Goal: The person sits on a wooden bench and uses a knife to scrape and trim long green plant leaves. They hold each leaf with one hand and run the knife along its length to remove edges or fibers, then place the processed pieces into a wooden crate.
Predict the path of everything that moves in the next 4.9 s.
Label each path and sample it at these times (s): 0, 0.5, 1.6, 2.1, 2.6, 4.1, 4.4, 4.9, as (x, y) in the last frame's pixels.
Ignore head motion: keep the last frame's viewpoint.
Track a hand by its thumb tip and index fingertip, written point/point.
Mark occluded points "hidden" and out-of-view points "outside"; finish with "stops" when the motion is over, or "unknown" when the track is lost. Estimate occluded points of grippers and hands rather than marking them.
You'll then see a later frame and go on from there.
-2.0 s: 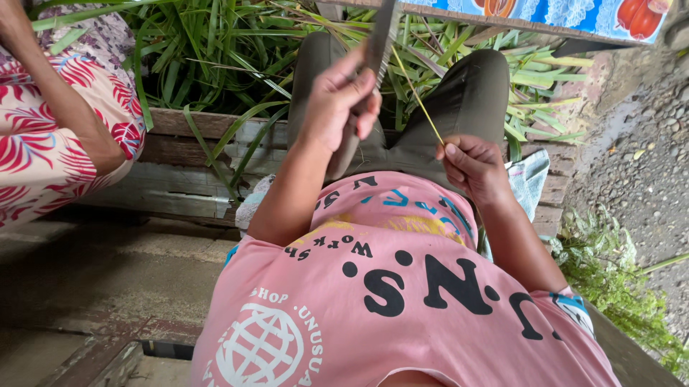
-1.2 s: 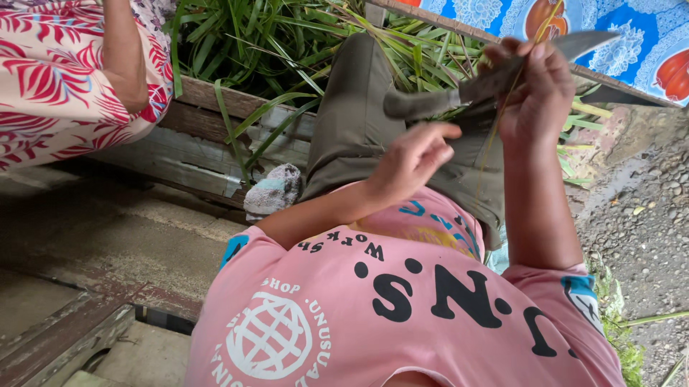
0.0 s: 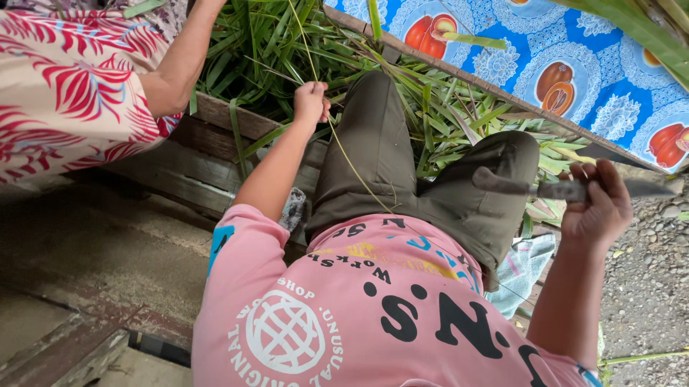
large steel knife with dark handle: (565, 190) (580, 214) (511, 164) (472, 164) (467, 161) (499, 202) (485, 202) (480, 166)
left hand: (320, 84)/(329, 88) outside (484, 196)/(488, 187) (461, 186)/(474, 176) (460, 178)/(464, 178) (482, 207)/(511, 183) (468, 208)/(495, 186) (464, 180)/(481, 150)
right hand: (592, 183)/(599, 164) (605, 213)/(619, 194) (522, 162)/(519, 148) unknown

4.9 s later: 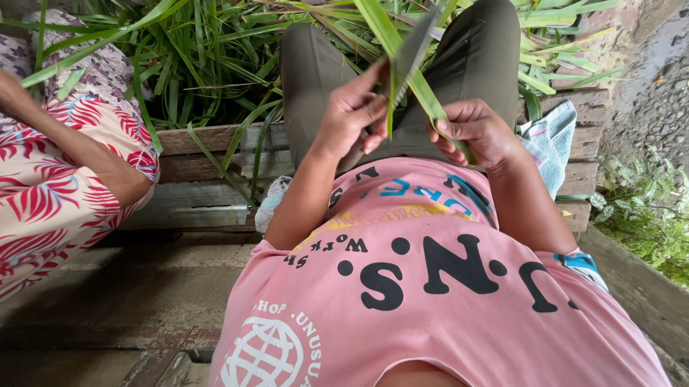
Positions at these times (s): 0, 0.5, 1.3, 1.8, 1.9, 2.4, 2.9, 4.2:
large steel knife with dark handle: (395, 81) (419, 89) (380, 60) (395, 67) (386, 59) (367, 61) (388, 72) (357, 60)
long green palm leaf with midrib: (398, 54) (417, 45) (400, 54) (412, 51) (410, 51) (402, 51) (375, 31) (405, 41)
left hand: (385, 104)/(388, 62) (414, 107)/(411, 61) (376, 84)/(360, 40) (390, 90)/(381, 44) (381, 85)/(367, 38) (370, 81)/(350, 33) (386, 93)/(377, 42) (354, 75)/(340, 20)
right hand: (438, 126)/(436, 139) (432, 85)/(425, 89) (455, 105)/(448, 111) (447, 84)/(443, 95) (457, 91)/(454, 100) (483, 102)/(466, 97) (422, 75)/(423, 85) (500, 97)/(476, 90)

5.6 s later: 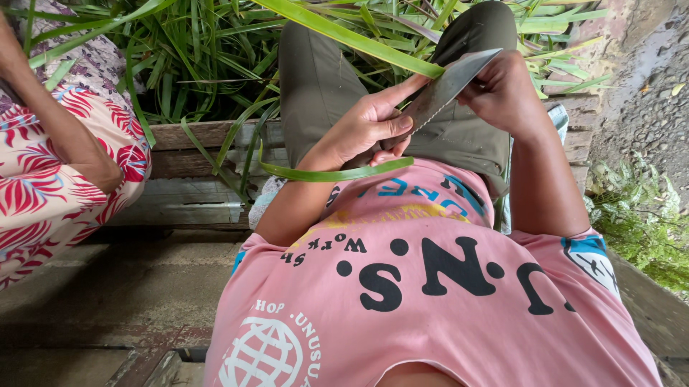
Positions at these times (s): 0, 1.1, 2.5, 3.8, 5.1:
large steel knife with dark handle: (424, 108) (428, 92) (385, 67) (339, 54) (362, 64)
long green palm leaf with midrib: (361, 43) (388, 36) (420, 73) (419, 55) (483, 41)
left hand: (412, 119)/(427, 74) (422, 105)/(430, 55) (386, 76)/(385, 31) (339, 56)/(321, 12) (344, 89)/(360, 26)
right hand: (457, 87)/(452, 91) (456, 90)/(459, 101) (452, 102)/(441, 108) (500, 106)/(492, 108) (457, 60)/(451, 55)

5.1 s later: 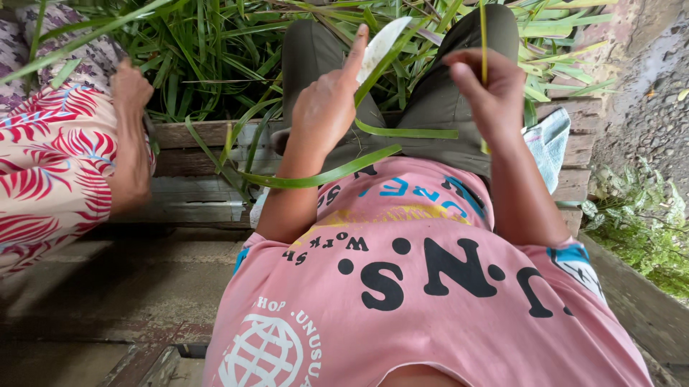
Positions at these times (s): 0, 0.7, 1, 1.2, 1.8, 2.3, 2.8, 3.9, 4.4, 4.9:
large steel knife with dark handle: (364, 67) (379, 57) (358, 95) (370, 68) (358, 36) (346, 62) (386, 45) (374, 91) (398, 100) (413, 104)
long green palm leaf with midrib: (483, 45) outside (500, 0) outside outside outside (334, 78) (450, 57) (475, 45) (484, 64)
left hand: (346, 92)/(362, 29) (351, 90)/(378, 26) (352, 102)/(369, 65) (365, 68)/(363, 48) (357, 52)/(354, 38) (344, 73)/(341, 26) (377, 56)/(381, 20) (377, 97)/(366, 61) (395, 108)/(403, 56) (412, 115)/(424, 74)
right hand: (457, 64)/(451, 59) (431, 31)/(412, 29) outside outside outside outside/(410, 9) (364, 143)/(364, 126) (450, 6)/(455, 39) (557, 9)/outside (584, 47)/(577, 26)

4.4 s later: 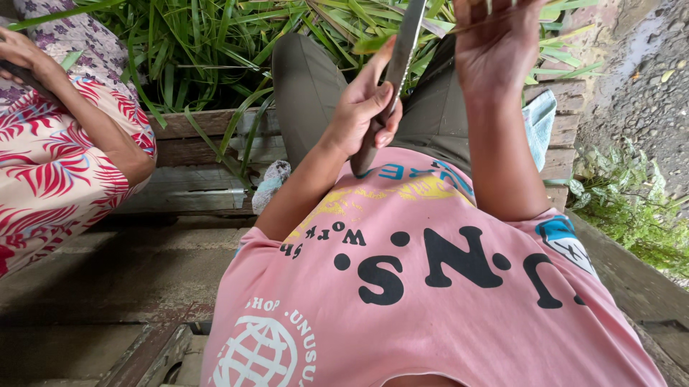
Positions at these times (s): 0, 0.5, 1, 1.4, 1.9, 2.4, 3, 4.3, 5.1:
large steel knife with dark handle: (393, 81) (406, 85) (379, 72) (371, 69) (387, 86) (406, 95) (382, 73) (415, 88) (363, 52)
long green palm leaf with midrib: (463, 28) (471, 45) (412, 53) (400, 53) (416, 52) (404, 44) (409, 62) (413, 39) (402, 50)
left hand: (390, 88)/(396, 40) (405, 95)/(417, 57) (384, 74)/(381, 39) (375, 81)/(366, 44) (384, 98)/(388, 56) (402, 105)/(406, 54) (381, 87)/(382, 43) (414, 96)/(421, 50) (368, 50)/(368, 12)
right hand: outside (561, 27)/(554, 8) (471, 73)/(422, 79) (439, 123)/(430, 104) (422, 56)/(417, 58) (423, 65)/(417, 75) (430, 79)/(425, 84) (447, 84)/(444, 91) (434, 84)/(429, 86)

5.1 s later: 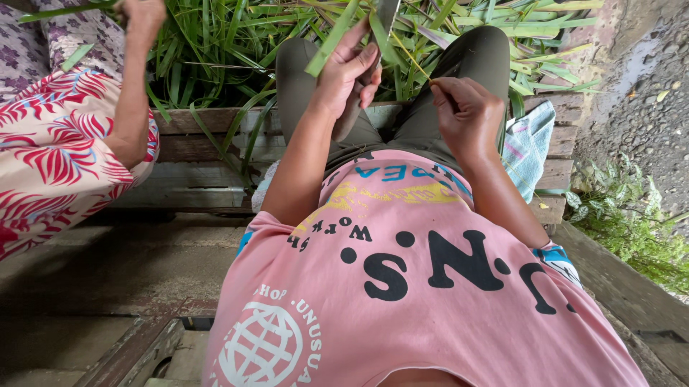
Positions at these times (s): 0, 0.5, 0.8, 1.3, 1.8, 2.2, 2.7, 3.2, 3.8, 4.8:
large steel knife with dark handle: (369, 54) (348, 43) (383, 65) (419, 90) (393, 75) (404, 82) (381, 65) (368, 64) (414, 71) outside
long green palm leaf with midrib: (407, 52) (425, 53) (440, 50) (421, 43) (421, 56) (428, 67) (424, 50) (415, 45) (394, 29) (308, 55)
left hand: (374, 51)/(375, 16) (354, 32)/(347, 3) (390, 68)/(391, 33) (420, 94)/(426, 49) (396, 76)/(396, 33) (406, 87)/(409, 41) (386, 70)/(377, 17) (374, 69)/(359, 28) (360, 77)/(359, 49) (298, 89)/(309, 82)
right hand: (437, 86)/(432, 87) (464, 101)/(459, 102) (463, 83)/(458, 83) (454, 93)/(439, 92) (436, 74)/(430, 71) (439, 73)/(431, 71) (449, 79)/(440, 81) (442, 80)/(435, 67) (431, 42)/(437, 65) outside

